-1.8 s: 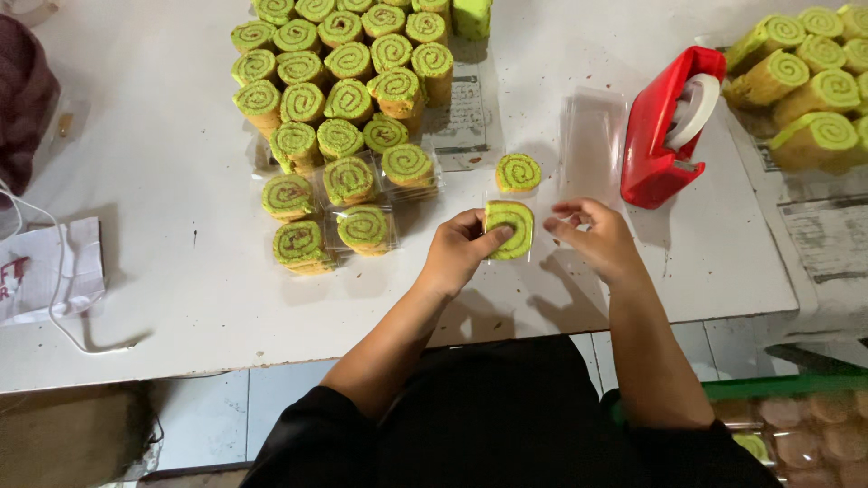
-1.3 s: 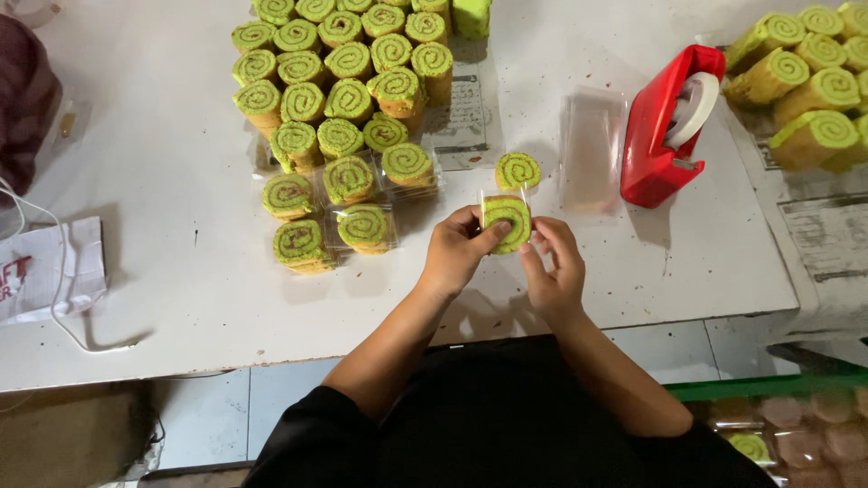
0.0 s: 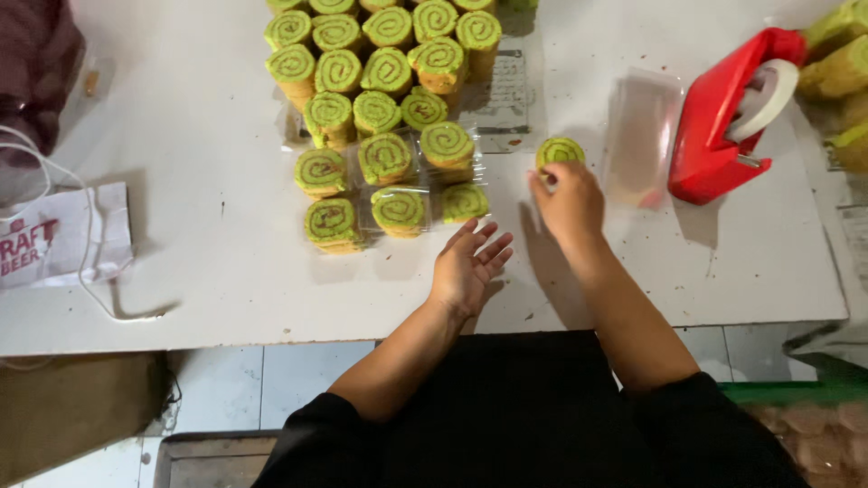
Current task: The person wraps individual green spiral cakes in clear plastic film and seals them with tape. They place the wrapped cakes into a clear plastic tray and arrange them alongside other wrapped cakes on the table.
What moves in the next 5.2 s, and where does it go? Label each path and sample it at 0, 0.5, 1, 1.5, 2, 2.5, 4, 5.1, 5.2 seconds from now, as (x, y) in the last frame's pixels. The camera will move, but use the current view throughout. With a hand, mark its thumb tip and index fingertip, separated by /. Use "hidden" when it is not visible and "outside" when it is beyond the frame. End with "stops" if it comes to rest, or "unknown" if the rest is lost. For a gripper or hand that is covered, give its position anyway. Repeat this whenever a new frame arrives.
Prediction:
green spiral cake slice: (559, 155) (559, 155) (560, 161) (578, 168) (543, 232) (544, 233) (542, 238) (543, 205) (551, 204)
clear plastic film wrapper: hidden (622, 194) (509, 251) (510, 246) (537, 241) (541, 239) (542, 242) (545, 208) (552, 206)
left hand: (482, 241)/(475, 225) (540, 212)/(542, 203) (508, 230)/(506, 206) (509, 234)/(515, 203) (505, 231)/(524, 205) (531, 241)/(528, 215) (535, 235)/(531, 220) (536, 207)/(534, 182) (540, 207)/(540, 182)
right hand: (529, 179)/(543, 175) (619, 193)/(620, 208) (560, 193)/(572, 138) (570, 192)/(597, 134) (536, 253)/(558, 200) (539, 256)/(574, 191) (554, 274)/(593, 200) (572, 241)/(575, 242) (577, 216)/(586, 223)

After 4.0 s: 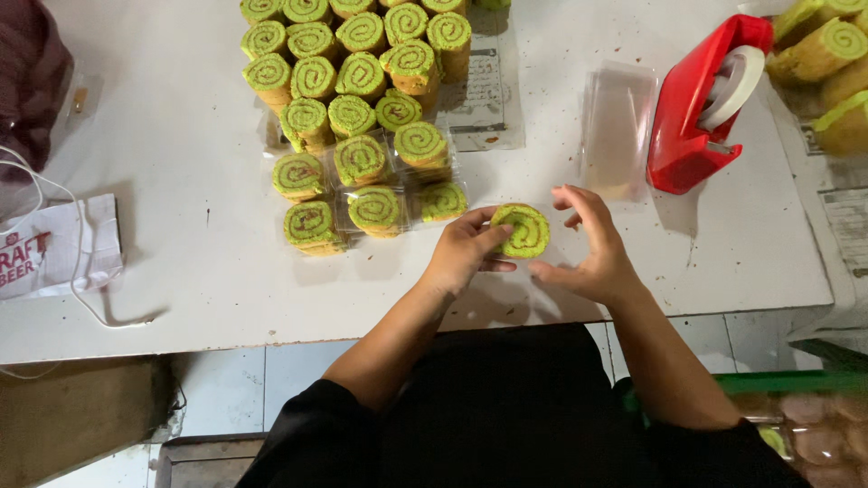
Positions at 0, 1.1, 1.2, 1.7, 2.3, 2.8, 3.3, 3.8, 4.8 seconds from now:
green spiral cake slice: (519, 230) (517, 197) (522, 196) (529, 201) (515, 205) (514, 215) (538, 209) (597, 184) (592, 183)
clear plastic film wrapper: (519, 235) (518, 200) (522, 197) (530, 201) (516, 201) (514, 210) (538, 204) (601, 184) (595, 182)
left hand: (511, 227)/(509, 213) (509, 199)/(507, 175) (512, 200)/(512, 174) (517, 207)/(522, 182) (518, 192)/(519, 179) (525, 205)/(519, 193) (552, 208)/(544, 190) (617, 180)/(605, 169) (610, 177)/(598, 165)
right hand: (527, 265)/(561, 190) (539, 232)/(543, 232) (543, 207)/(553, 213) (546, 197)/(563, 201) (535, 219)/(552, 204) (538, 215)/(547, 206) (560, 209)/(572, 206) (737, 137)/(735, 147) (702, 171)/(701, 181)

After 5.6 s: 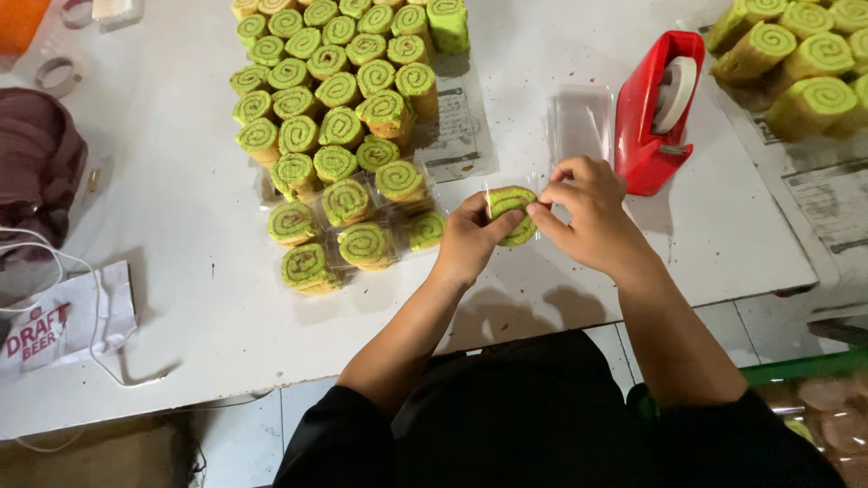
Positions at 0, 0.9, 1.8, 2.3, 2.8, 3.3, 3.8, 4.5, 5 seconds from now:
green spiral cake slice: (511, 216) (459, 237) (424, 230) (437, 229) (421, 235) (415, 223) (424, 212) (288, 251) (281, 263)
clear plastic film wrapper: (511, 213) (459, 237) (424, 230) (437, 229) (421, 235) (415, 223) (424, 212) (288, 251) (281, 263)
left hand: (525, 211)/(515, 195) (467, 234)/(461, 224) (433, 266)/(418, 257) (444, 265)/(429, 254) (426, 267)/(412, 257) (405, 246)/(402, 238) (394, 232)/(411, 230) (260, 271)/(264, 265) (263, 274)/(258, 267)
right hand: (532, 207)/(550, 216) (484, 242)/(490, 229) (433, 218)/(439, 196) (449, 221)/(454, 196) (435, 227)/(446, 208) (432, 219)/(441, 199) (437, 201)/(446, 180) (296, 251)/(309, 230) (298, 275)/(297, 260)

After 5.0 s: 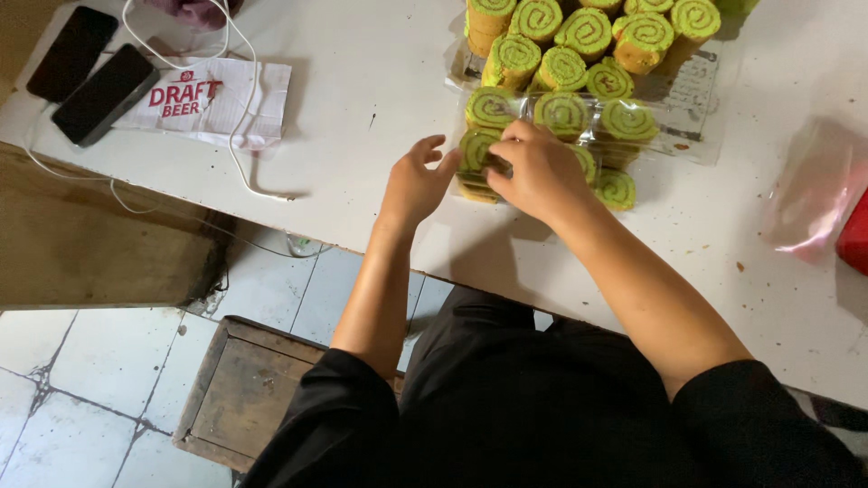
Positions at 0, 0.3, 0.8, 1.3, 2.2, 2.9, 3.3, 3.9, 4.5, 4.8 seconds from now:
green spiral cake slice in clear film: (614, 190) (614, 190) (610, 193) (604, 199) (626, 207) (631, 209) (646, 213) stops
left hand: (456, 152)/(440, 143) (461, 159)/(453, 141) (556, 191)/(559, 180) (584, 196)/(584, 172) (556, 212)/(587, 163) (544, 199)/(580, 169) (546, 200)/(578, 169) (542, 200)/(573, 170) (479, 165)/(506, 145) (492, 201)/(479, 138)
right hand: (490, 171)/(494, 155) (495, 182)/(494, 159) (626, 196)/(644, 194) (632, 200)/(635, 197) (648, 212)/(661, 204) (658, 202)/(665, 195) (667, 162)/(695, 121) (642, 147)/(646, 106) (628, 173)/(620, 141) (536, 218)/(551, 162)

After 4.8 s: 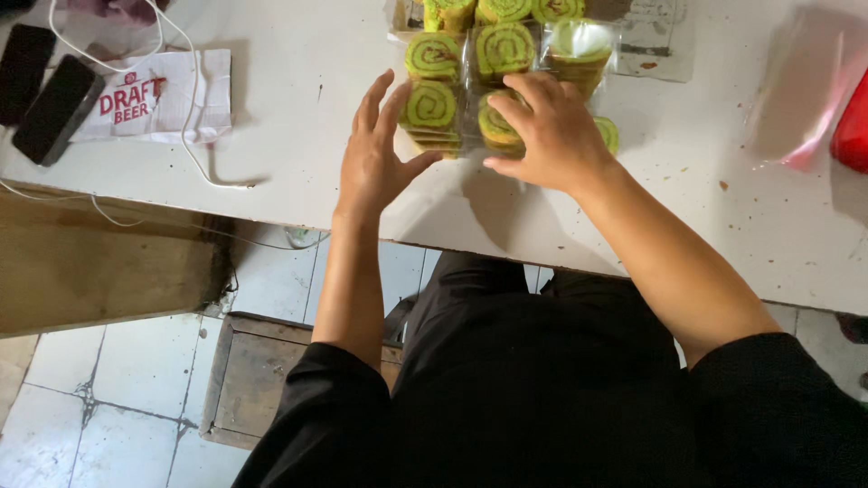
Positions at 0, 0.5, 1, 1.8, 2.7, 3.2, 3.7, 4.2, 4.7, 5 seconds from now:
green spiral cake slice in clear film: (606, 136) (606, 136) hidden hidden (590, 147) (589, 133) stops
green spiral cake slice: (429, 106) (427, 107) (396, 110) (408, 115) (435, 109) stops
clear plastic film wrapper: (429, 106) (427, 107) (396, 110) (408, 115) (435, 109) stops
stack of wrapped green cakes: (433, 122) (428, 122) (398, 126) (408, 130) (437, 124) (438, 111) stops
stack of wrapped green cakes: (500, 122) (507, 124) (522, 141) (508, 129) (523, 123) stops
stack of wrapped green cakes: (579, 54) (579, 54) (579, 54) (579, 54) (579, 54) (579, 54) (579, 54) (588, 68) (676, 81) (733, 80)
left hand: (441, 153)/(407, 85) (411, 117)/(400, 107) (382, 122)/(367, 111) (393, 128)/(380, 113) (417, 109)/(398, 100) (409, 107)/(392, 94) (504, 72)/(503, 40) (568, 66)/(567, 66) (579, 53)/(593, 38) (552, 18)/(579, 4)
right hand: (491, 165)/(495, 100) (509, 152)/(499, 110) (530, 155)/(520, 137) (510, 141)/(503, 116) (590, 165)/(589, 136) (589, 152)/(593, 111) (639, 80)/(649, 64) (615, 78)/(613, 71) (715, 104)/(713, 84) (766, 100)/(763, 84)

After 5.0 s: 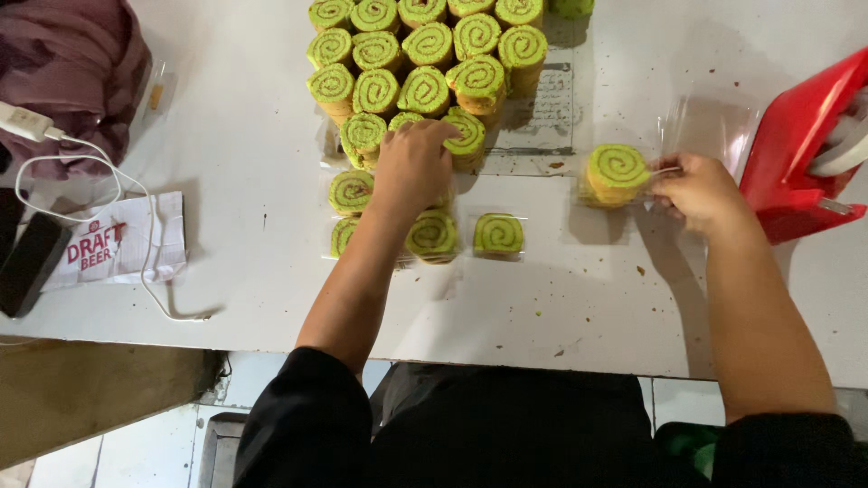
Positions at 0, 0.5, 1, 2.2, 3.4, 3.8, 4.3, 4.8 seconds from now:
stack of unwrapped green cakes: (464, 137) (464, 137) (464, 137) (484, 148) (528, 149) (534, 148) (548, 140) (572, 112)
left hand: (437, 151)/(460, 135) (433, 143)/(448, 102) (437, 138)/(452, 108) (461, 139)/(472, 116) (477, 150)/(489, 134) (502, 170)/(492, 152) (523, 138)/(519, 148) (529, 133)/(528, 139)
right hand: (651, 187)/(647, 171) (528, 193)/(519, 171) (499, 147)/(496, 141) (486, 182)/(512, 124) (512, 185)/(562, 127) (519, 211)/(562, 162) (530, 190)/(576, 154) (613, 241)/(607, 229)

